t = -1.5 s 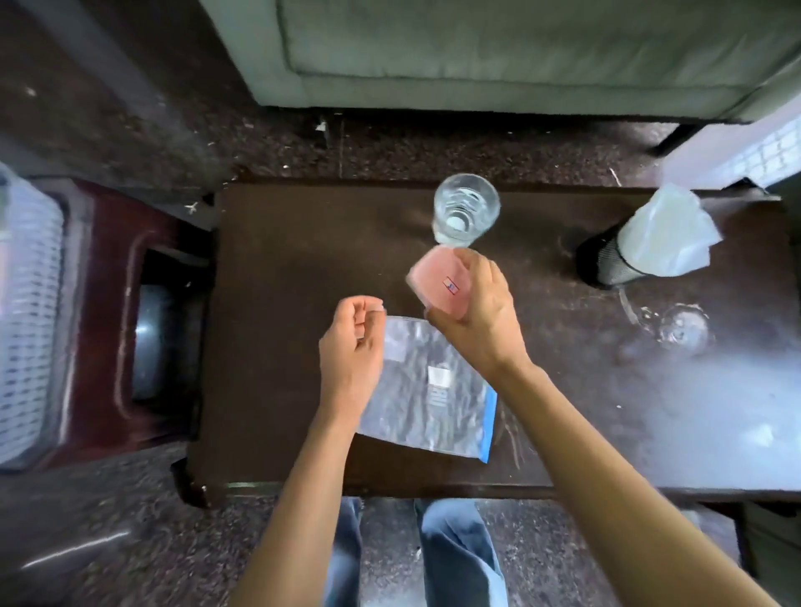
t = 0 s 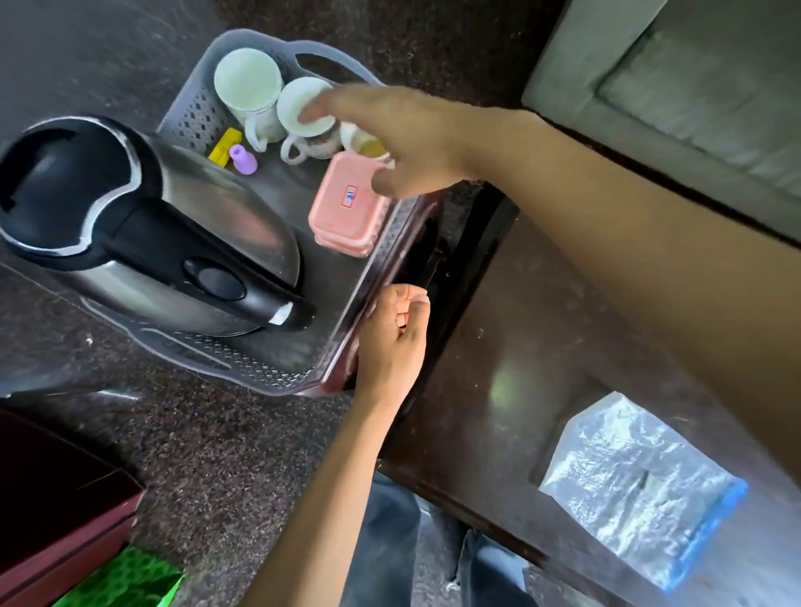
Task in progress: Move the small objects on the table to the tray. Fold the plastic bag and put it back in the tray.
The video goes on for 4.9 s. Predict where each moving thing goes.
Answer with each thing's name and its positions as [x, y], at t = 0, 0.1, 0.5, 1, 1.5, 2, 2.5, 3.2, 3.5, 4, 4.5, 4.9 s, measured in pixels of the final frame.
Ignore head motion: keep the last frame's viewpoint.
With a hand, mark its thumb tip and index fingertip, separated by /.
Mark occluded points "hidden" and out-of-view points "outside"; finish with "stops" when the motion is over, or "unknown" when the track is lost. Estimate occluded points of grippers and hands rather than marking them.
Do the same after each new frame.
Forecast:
clear plastic bag with blue zipper: [641, 488] [641, 488] [641, 488] [648, 492] [628, 482] [632, 479] [676, 501] [663, 506] [647, 487] [650, 485] [649, 486] [551, 364]

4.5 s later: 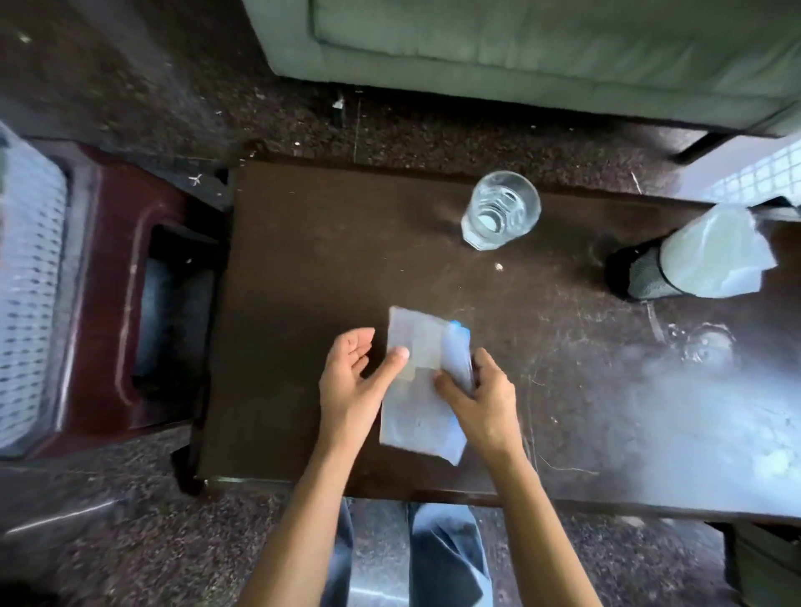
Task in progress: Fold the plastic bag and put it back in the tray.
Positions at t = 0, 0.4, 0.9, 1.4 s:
clear plastic bag with blue zipper: [425, 384] [155, 320] outside outside
left hand: [403, 349]/[382, 335] [148, 264]/[174, 261] outside outside
right hand: [440, 378]/[458, 384] [254, 313]/[274, 306] outside outside

